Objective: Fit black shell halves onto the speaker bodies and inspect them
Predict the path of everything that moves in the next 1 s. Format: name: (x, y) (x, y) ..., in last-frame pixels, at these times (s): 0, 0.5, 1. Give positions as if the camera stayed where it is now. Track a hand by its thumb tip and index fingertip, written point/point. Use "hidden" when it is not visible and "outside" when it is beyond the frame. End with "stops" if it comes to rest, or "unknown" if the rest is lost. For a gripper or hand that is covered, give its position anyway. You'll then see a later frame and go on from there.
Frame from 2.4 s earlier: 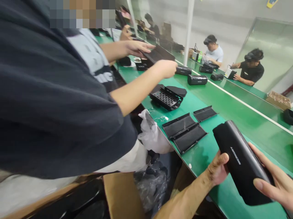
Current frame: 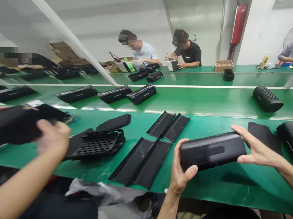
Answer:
black cylindrical speaker: (213, 151) (214, 149) (220, 152)
left hand: (196, 164)/(187, 140) (192, 147)/(191, 138) (197, 157)/(190, 135)
right hand: (234, 158)/(229, 128) (233, 143)/(228, 132) (237, 143)/(230, 135)

